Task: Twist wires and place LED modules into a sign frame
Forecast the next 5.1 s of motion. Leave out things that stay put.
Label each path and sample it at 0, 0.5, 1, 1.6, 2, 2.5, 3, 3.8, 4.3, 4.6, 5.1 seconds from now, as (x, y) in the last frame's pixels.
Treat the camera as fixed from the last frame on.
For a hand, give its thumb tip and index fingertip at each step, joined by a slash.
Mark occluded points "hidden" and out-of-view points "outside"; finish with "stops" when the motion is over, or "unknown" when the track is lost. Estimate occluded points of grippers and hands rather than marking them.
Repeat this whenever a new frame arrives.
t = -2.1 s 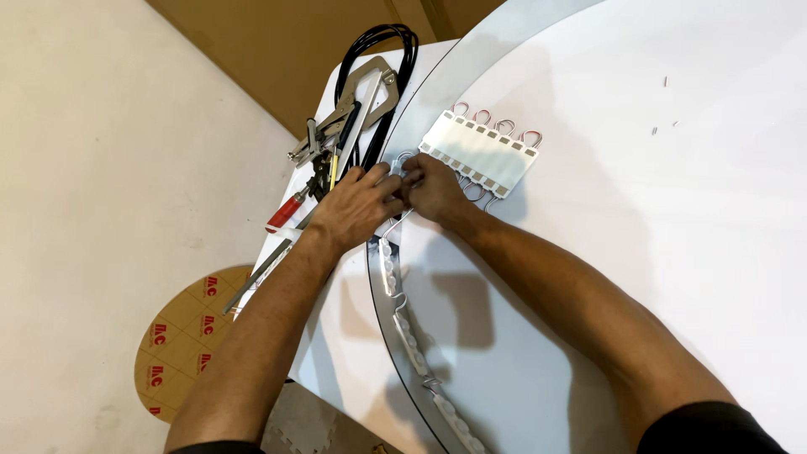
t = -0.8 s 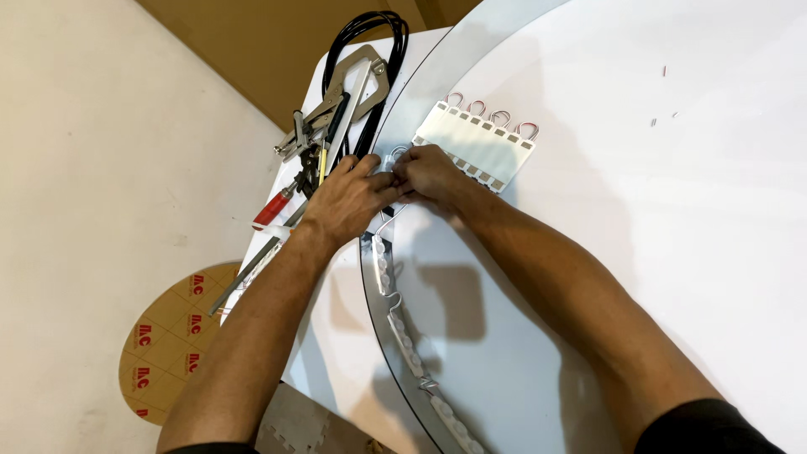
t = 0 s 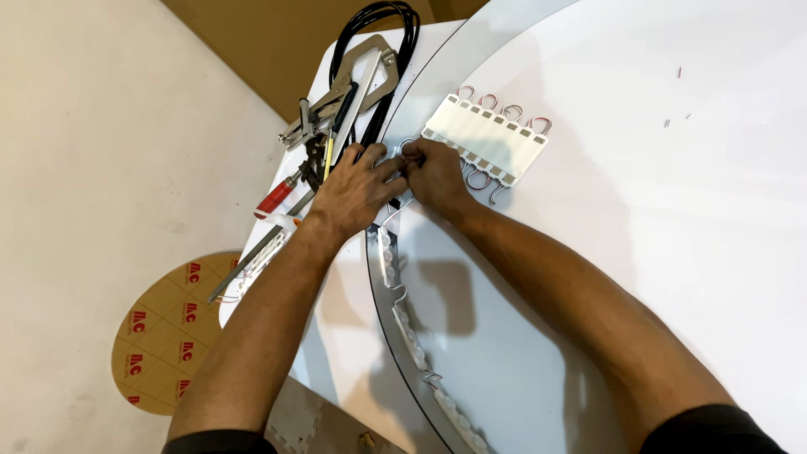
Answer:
left hand: (385, 187)/(400, 186) (371, 192)/(375, 187) (393, 211)/(387, 207) (391, 215)/(387, 216) (389, 222)/(384, 216) (391, 219)/(398, 211) (389, 211)/(391, 213) (383, 204)/(381, 205) (381, 201)/(378, 203) (380, 203)/(384, 200) (381, 207)/(386, 208)
right hand: (411, 163)/(402, 151) (394, 198)/(394, 192) (397, 206)/(395, 193) (390, 209)/(394, 194) (395, 207)/(393, 190) (407, 209)/(399, 200) (395, 209)/(393, 197) (401, 209)/(394, 195) (402, 215)/(393, 198) (401, 212)/(392, 198) (403, 209)/(395, 206)

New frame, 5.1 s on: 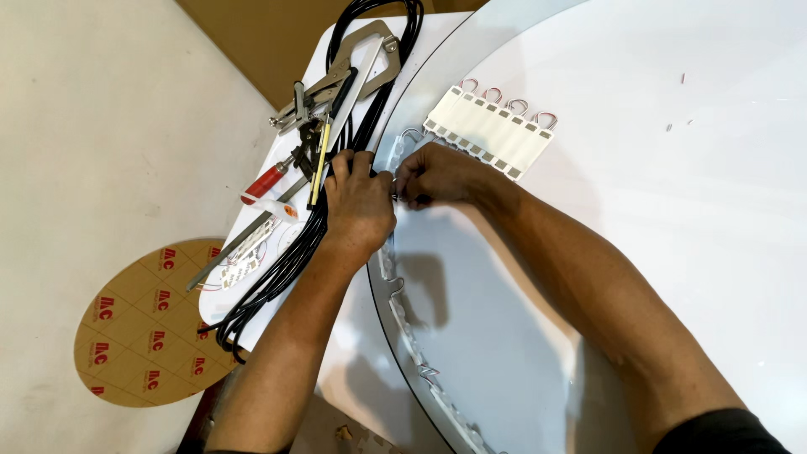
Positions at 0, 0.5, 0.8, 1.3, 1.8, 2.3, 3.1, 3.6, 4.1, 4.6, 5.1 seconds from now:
right hand: (406, 198)/(398, 194) (408, 198)/(399, 196) (408, 200)/(399, 196) (405, 202)/(396, 198) (392, 207)/(396, 193) (399, 203)/(407, 200) (393, 197)/(391, 209) (399, 193)/(398, 204) (401, 192)/(404, 205) (398, 185)/(408, 203) (397, 185)/(411, 202)

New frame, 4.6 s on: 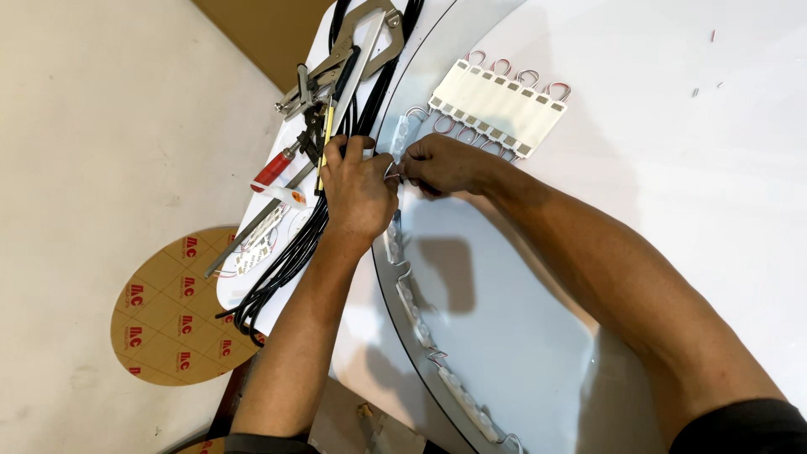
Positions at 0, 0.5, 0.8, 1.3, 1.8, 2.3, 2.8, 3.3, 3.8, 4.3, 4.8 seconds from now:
right hand: (403, 167)/(414, 185) (402, 167)/(416, 184) (400, 168)/(417, 185) (408, 168)/(421, 184) (408, 177)/(408, 168) (400, 172)/(415, 180) (402, 150)/(414, 158) (401, 168)/(415, 173) (411, 153)/(419, 164) (404, 169)/(410, 175) (401, 148)/(416, 175)

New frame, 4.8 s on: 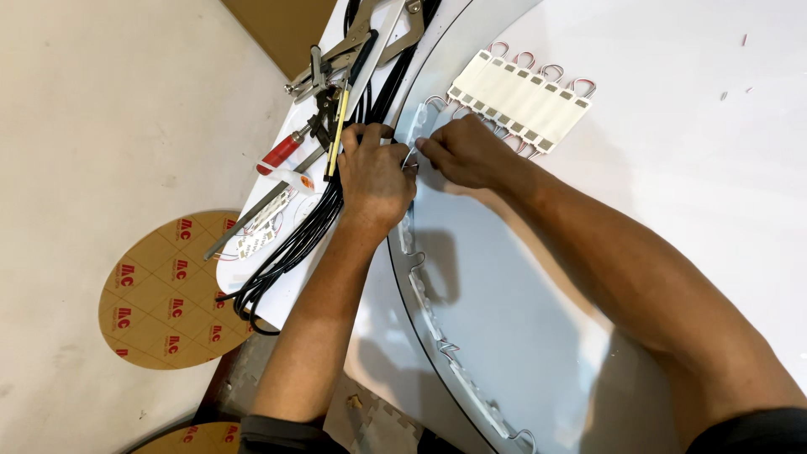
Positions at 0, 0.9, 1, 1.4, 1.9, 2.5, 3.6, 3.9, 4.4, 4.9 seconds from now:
right hand: (418, 140)/(432, 169) (421, 162)/(431, 180) (423, 152)/(432, 174) (423, 159)/(431, 165) (417, 162)/(430, 174) (425, 164)/(424, 158) (422, 171)/(440, 179) (439, 143)/(461, 156) (423, 155)/(435, 165) (421, 160)/(443, 163)

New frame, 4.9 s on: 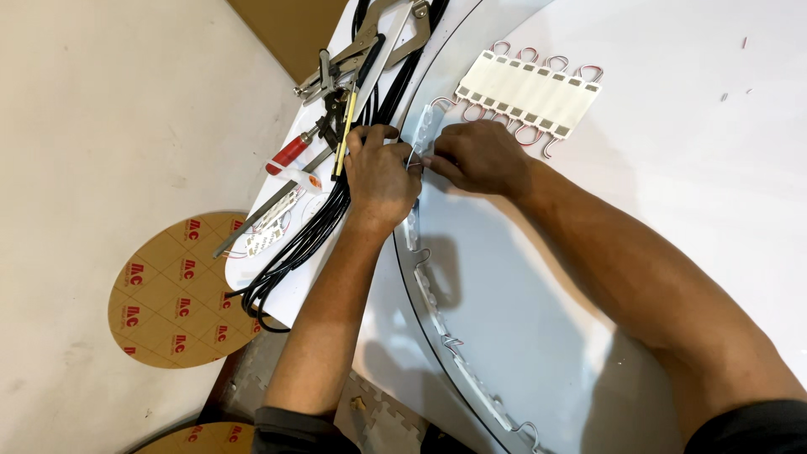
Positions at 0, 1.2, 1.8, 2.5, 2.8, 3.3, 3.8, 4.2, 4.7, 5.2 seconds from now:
thin red and white LED wire leads: (414, 161) (416, 162) (433, 158) (423, 161) (419, 162) (412, 164) (412, 159) stops
left hand: (414, 168)/(415, 168) (414, 169)/(413, 168) (418, 170)/(427, 160) (452, 191)/(421, 181) (421, 156)/(400, 159) (409, 171)/(410, 168) (409, 169)/(409, 168) (409, 166)/(409, 165) (410, 166)/(409, 164) (404, 149)/(403, 153)
right hand: (426, 159)/(448, 162) (422, 166)/(435, 170) (441, 174)/(448, 171) (379, 163)/(379, 148) (435, 183)/(446, 179) (422, 178)/(421, 175) (426, 154)/(442, 167) (418, 163)/(421, 162) (427, 166)/(432, 153) (417, 155)/(425, 165)

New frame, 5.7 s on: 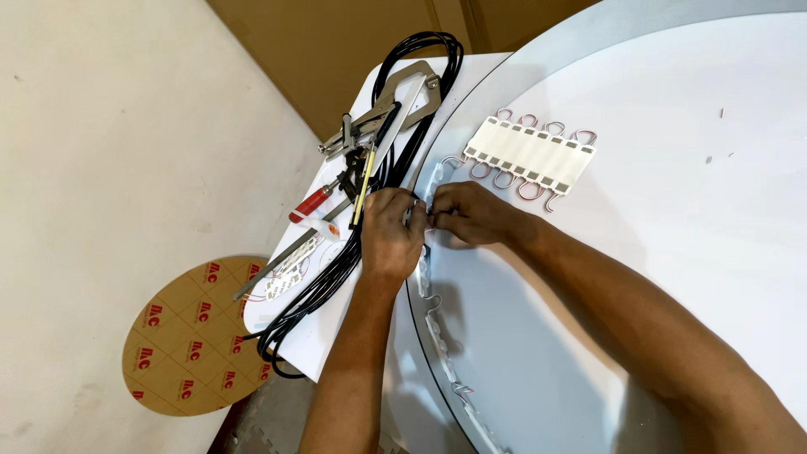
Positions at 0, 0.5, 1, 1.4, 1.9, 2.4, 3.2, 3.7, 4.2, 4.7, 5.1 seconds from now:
right hand: (431, 219)/(430, 226) (432, 225)/(435, 224) (438, 214)/(437, 214) (444, 214)/(436, 201) (446, 219)/(435, 203) (445, 218)/(433, 203) (445, 215)/(435, 191) (442, 218)/(436, 200) stops

